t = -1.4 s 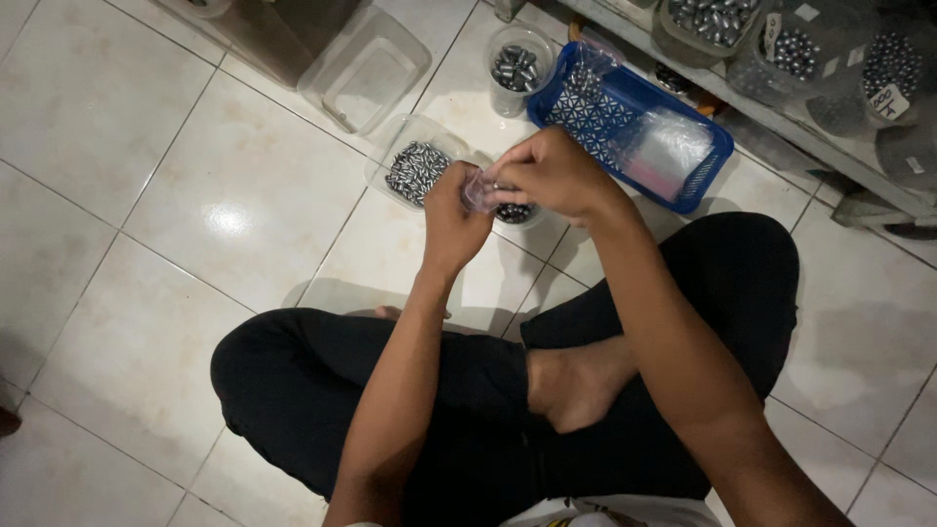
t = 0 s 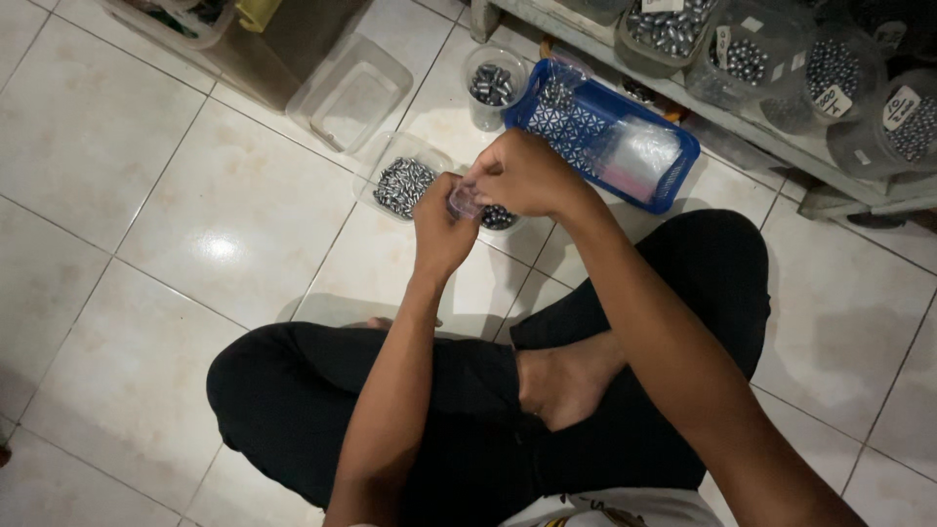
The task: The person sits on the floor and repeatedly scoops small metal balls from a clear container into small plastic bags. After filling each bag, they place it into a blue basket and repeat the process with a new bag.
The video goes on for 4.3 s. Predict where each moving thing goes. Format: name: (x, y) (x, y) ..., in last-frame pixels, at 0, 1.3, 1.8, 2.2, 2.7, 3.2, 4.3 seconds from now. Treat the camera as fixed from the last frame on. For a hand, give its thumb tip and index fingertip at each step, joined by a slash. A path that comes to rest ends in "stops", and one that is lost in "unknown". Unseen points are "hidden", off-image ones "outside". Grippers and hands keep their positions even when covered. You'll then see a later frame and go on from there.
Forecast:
small clear plastic bag: (464, 201) (460, 200) (434, 202) (446, 203) (445, 200) (448, 204) (458, 198)
left hand: (480, 197)/(471, 193) (476, 195)/(467, 195) (439, 179)/(432, 179) (468, 203)/(455, 190) (467, 220)/(456, 189) (457, 214)/(459, 191) (474, 203)/(459, 191)
right hand: (475, 194)/(464, 191) (474, 198)/(455, 182) (484, 208)/(487, 209) (480, 217)/(488, 212) (494, 228)/(488, 220) (490, 208)/(487, 203) (472, 182)/(465, 179)

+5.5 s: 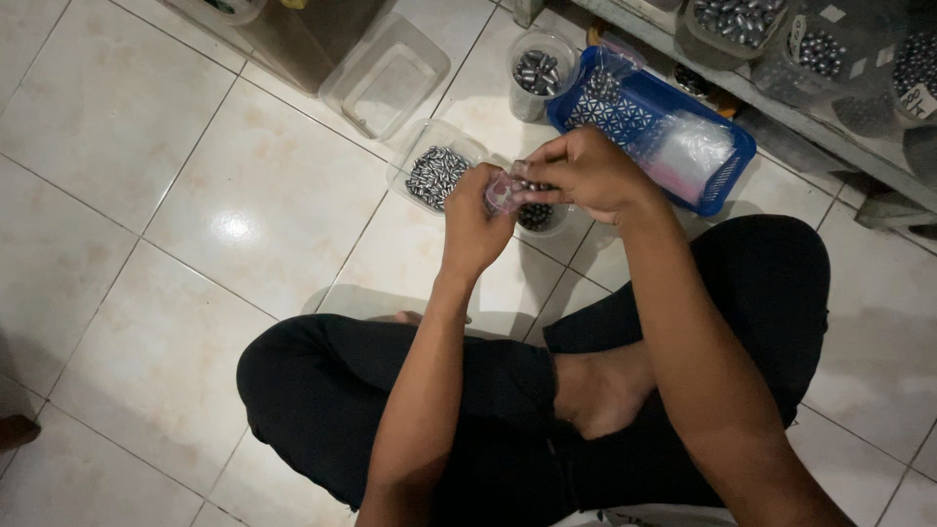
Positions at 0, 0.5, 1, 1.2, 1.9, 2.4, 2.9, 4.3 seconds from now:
small clear plastic bag: (501, 195) (501, 194) (503, 193) (502, 193) (501, 193) (499, 194) (499, 193) (526, 187)
left hand: (524, 194)/(506, 184) (525, 195)/(506, 183) (519, 195)/(507, 184) (516, 195)/(507, 184) (520, 196)/(510, 182) (521, 196)/(508, 185) (523, 194)/(511, 182) (497, 172)/(511, 148)
right hand: (517, 172)/(515, 172) (527, 172)/(522, 166) (524, 188)/(513, 173) (527, 178)/(520, 170) (529, 181)/(522, 168) (526, 168)/(520, 167) (531, 169)/(516, 167) (557, 192)/(547, 166)

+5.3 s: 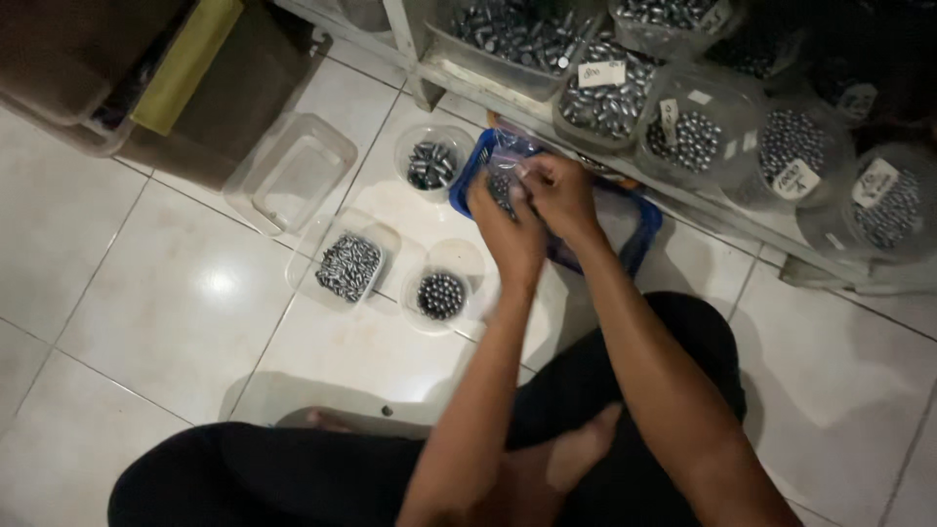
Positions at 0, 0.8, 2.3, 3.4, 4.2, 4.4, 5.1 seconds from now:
small clear plastic bag: hidden hidden (571, 307) (394, 332) (350, 311) (350, 311) (377, 307)
left hand: (512, 187)/(489, 169) (544, 233)/(533, 227) (576, 310)/(568, 288) (418, 344)/(392, 292) (368, 312)/(360, 287) (367, 312)/(361, 286) (395, 314)/(393, 284)
right hand: (522, 169)/(518, 163) (527, 161)/(530, 144) (580, 310)/(581, 299) (398, 349)/(401, 343) (412, 310)/(421, 318) (423, 307)/(429, 304) (410, 308)/(434, 301)

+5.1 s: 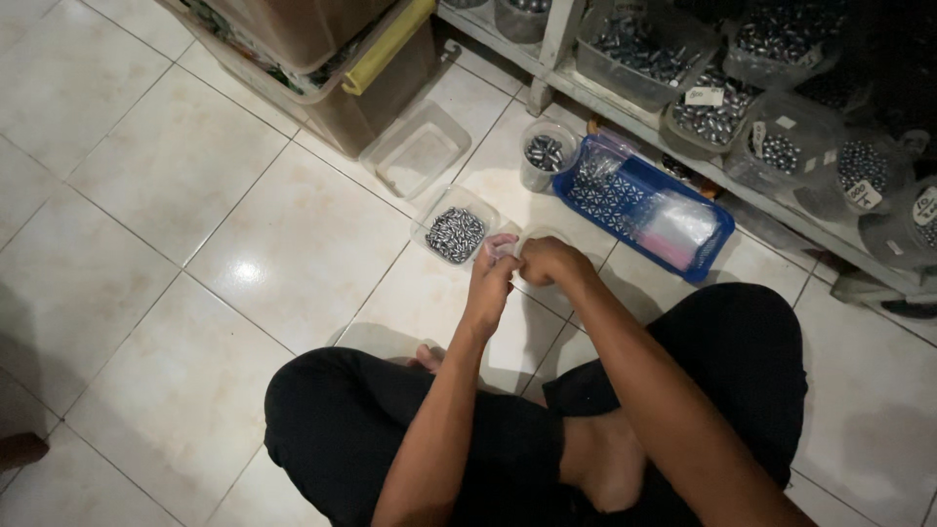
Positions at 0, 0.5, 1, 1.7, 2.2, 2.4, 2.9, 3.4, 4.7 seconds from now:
right hand: (520, 265)/(533, 266) (509, 268)/(524, 267) (522, 266)/(534, 265) (539, 231)/(538, 239) (556, 241)/(550, 234) (540, 236)/(536, 229) (534, 241)/(528, 231) stops

